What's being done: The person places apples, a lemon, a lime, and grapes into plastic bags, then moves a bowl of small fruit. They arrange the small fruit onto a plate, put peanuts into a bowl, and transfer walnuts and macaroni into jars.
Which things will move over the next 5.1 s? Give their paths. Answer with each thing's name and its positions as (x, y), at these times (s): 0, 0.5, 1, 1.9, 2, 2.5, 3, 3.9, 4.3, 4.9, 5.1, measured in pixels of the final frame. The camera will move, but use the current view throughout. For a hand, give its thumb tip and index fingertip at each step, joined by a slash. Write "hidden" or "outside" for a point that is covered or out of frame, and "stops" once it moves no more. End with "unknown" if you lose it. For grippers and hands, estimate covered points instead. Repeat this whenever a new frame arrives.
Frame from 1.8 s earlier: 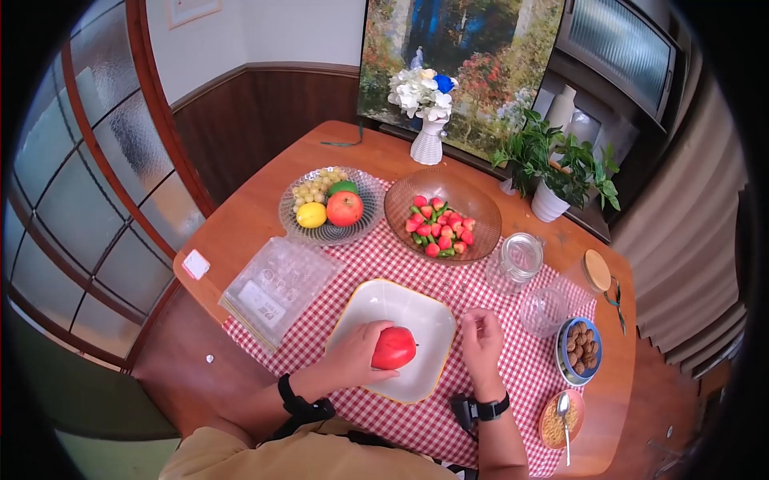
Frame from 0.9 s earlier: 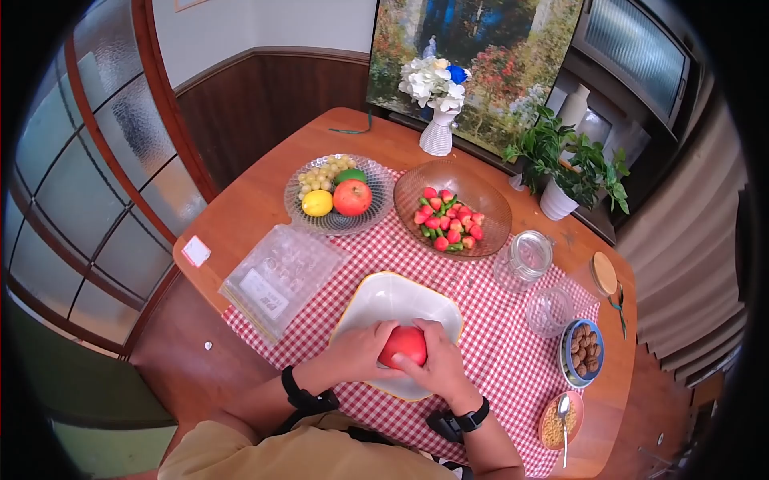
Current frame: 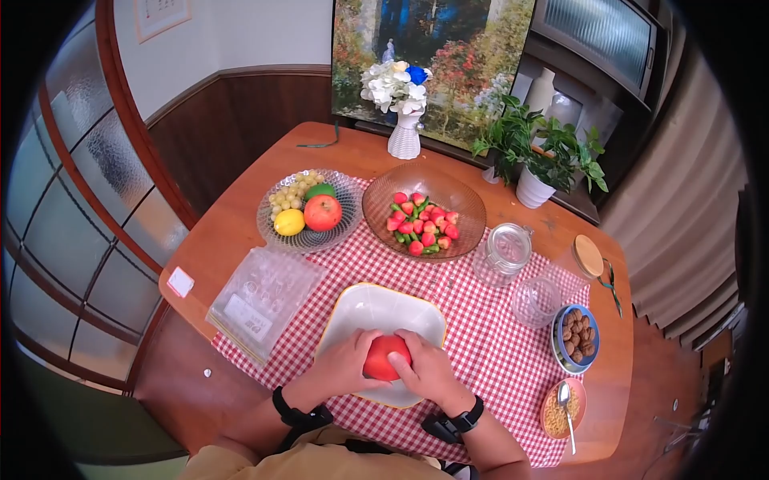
red apple with a yellowish end: (322, 214) (322, 214) (322, 214) (322, 214) (322, 214) (322, 214) (319, 214) (372, 204) (450, 245) (457, 238) (457, 238)
yellow lemon: (288, 222) (288, 222) (288, 222) (288, 222) (288, 222) (288, 222) (284, 223) (322, 172) (355, 185) (418, 227) (418, 227)
green lime: (320, 192) (320, 192) (320, 192) (320, 192) (320, 192) (320, 192) (319, 193) (384, 185) (391, 210) (413, 203) (413, 203)
bunch of green grapes: (293, 193) (293, 193) (293, 193) (293, 193) (293, 193) (293, 193) (291, 195) (358, 164) (374, 170) stops
textured clear glass plate: (309, 211) (309, 211) (309, 211) (309, 211) (309, 211) (308, 210) (306, 212) (349, 190) (363, 190) (358, 180) (357, 187)
left hand: (388, 382)/(381, 334) (385, 380)/(383, 328) (383, 384)/(384, 328) (330, 293)/(335, 292) (311, 261)/(323, 274) (305, 243)/(313, 243) (298, 241)/(305, 237) (296, 179)/(308, 181) (326, 155)/(328, 168) (316, 147)/(319, 159) (311, 151)/(315, 168)
right hand: (381, 367)/(400, 333) (381, 364)/(401, 330) (376, 378)/(393, 332) (376, 374)/(393, 329) (377, 375)/(394, 330) (378, 376)/(395, 330) (377, 378)/(396, 330) (378, 378)/(396, 330) (378, 378)/(396, 331) (377, 380)/(395, 330) (396, 345)/(419, 304)

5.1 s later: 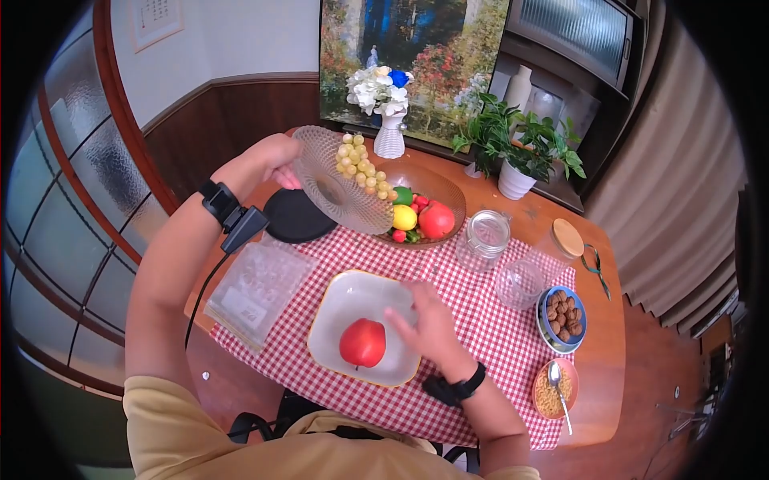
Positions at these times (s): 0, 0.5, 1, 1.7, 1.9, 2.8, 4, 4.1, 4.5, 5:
red apple with a yellowish end: (436, 220) (436, 220) (436, 220) (436, 220) (436, 220) (436, 220) (428, 216) (428, 218) (388, 288) (385, 298)
bunch of green grapes: (362, 167) (385, 174) (421, 190) stops
textured clear glass plate: (342, 180) (355, 213) (285, 178) (292, 202) (295, 204) stops
left hand: (300, 149)/(305, 164) (304, 177)/(307, 191) (239, 187)/(251, 189) (272, 227)/(278, 227) (275, 230)/(280, 230) (300, 254)/(307, 259) (362, 343)/(360, 311) (367, 351)/(362, 313) (368, 360)/(359, 310) (365, 351)/(358, 315)
right hand: (382, 322)/(402, 283) (389, 195)/(405, 176) (418, 198)/(430, 195) (414, 327)/(419, 316) (413, 330)/(417, 320) (366, 369)/(380, 322) (419, 231)/(435, 201) (419, 235)/(437, 206) (385, 302)/(403, 263) (363, 358)/(380, 325)

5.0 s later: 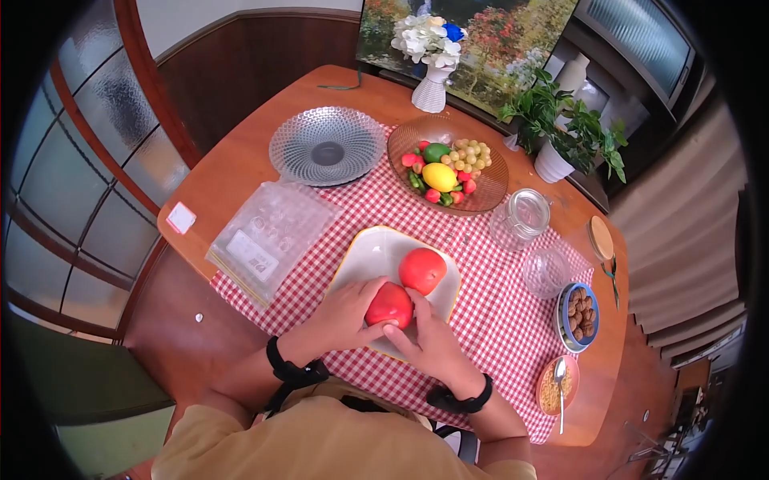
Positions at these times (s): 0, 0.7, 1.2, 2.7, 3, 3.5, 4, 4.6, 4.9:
left hand: (389, 323)/(387, 281) (376, 292)/(381, 282) (388, 305)/(395, 289) (381, 302)/(382, 291) (387, 300)/(388, 294) (388, 303)/(387, 292) (384, 301)/(384, 292) (384, 306)/(381, 292) (387, 308)/(388, 290)

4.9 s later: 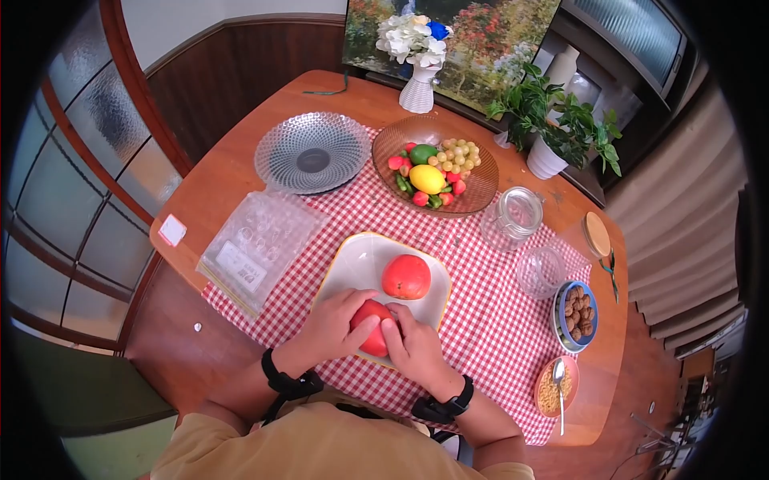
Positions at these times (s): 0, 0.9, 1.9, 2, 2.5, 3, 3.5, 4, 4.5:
red apple: (374, 326) (360, 329) (362, 333) (364, 332) (366, 334) (365, 336) (337, 236) (320, 155) (337, 154)
clear zip plastic bag: (261, 250) (261, 250) (227, 220) (224, 216) (214, 214) (236, 241) stops
left hand: (373, 316)/(375, 297) (349, 301)/(353, 290) (192, 249)/(195, 244) (187, 247)/(193, 242) (200, 264)/(199, 250) (353, 351)/(364, 296) (336, 259)/(327, 208) (323, 170)/(297, 146) (407, 305)/(425, 264)
right hand: (375, 332)/(391, 307) (362, 347)/(387, 299) (364, 344)/(389, 300) (364, 343)/(390, 299) (363, 344)/(390, 297) (374, 333)/(390, 298) (389, 323)/(399, 300) (381, 332)/(392, 317) (395, 321)/(413, 314)

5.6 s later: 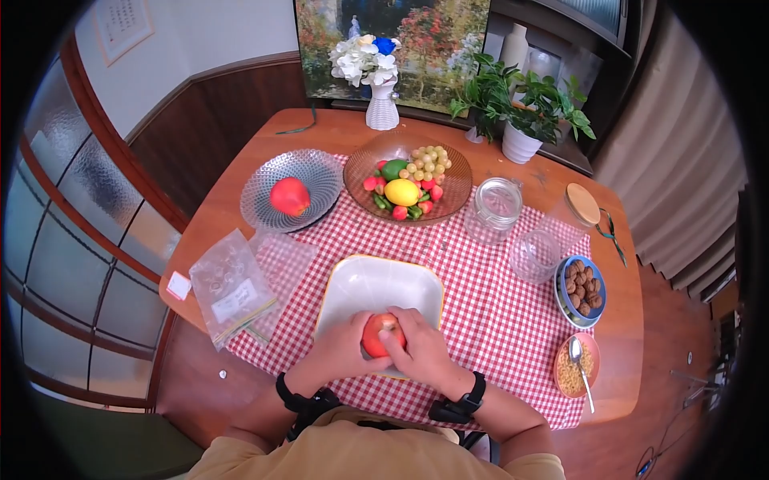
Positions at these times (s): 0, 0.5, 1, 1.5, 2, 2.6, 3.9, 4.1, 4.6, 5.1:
red apple with a yellowish end: (383, 335) (382, 334) (382, 332) (382, 334) (380, 329) (383, 334) (299, 205) (314, 196) (309, 187) (309, 187)
left hand: (390, 365)/(379, 316) (387, 358)/(374, 312) (393, 359)/(382, 305) (387, 362)/(377, 316) (386, 359)/(373, 308) (391, 364)/(381, 314) (308, 222)/(283, 184) (321, 208)/(299, 176) (411, 211)/(414, 185) (406, 218)/(394, 185)
right hand: (391, 329)/(393, 312) (379, 338)/(394, 308) (378, 337)/(397, 307) (375, 344)/(392, 312) (374, 340)/(397, 309) (375, 344)/(393, 312) (383, 335)/(396, 314) stops

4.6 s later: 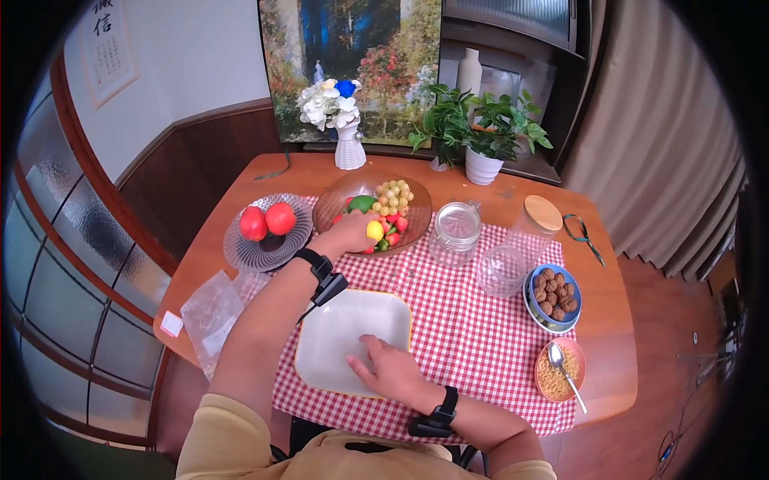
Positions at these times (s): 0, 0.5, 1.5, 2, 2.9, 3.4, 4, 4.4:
yellow lemon: (371, 230) (356, 238) (355, 360) stops
left hand: (376, 243)/(378, 219) (366, 250)/(352, 221) (365, 378)/(348, 346) stops

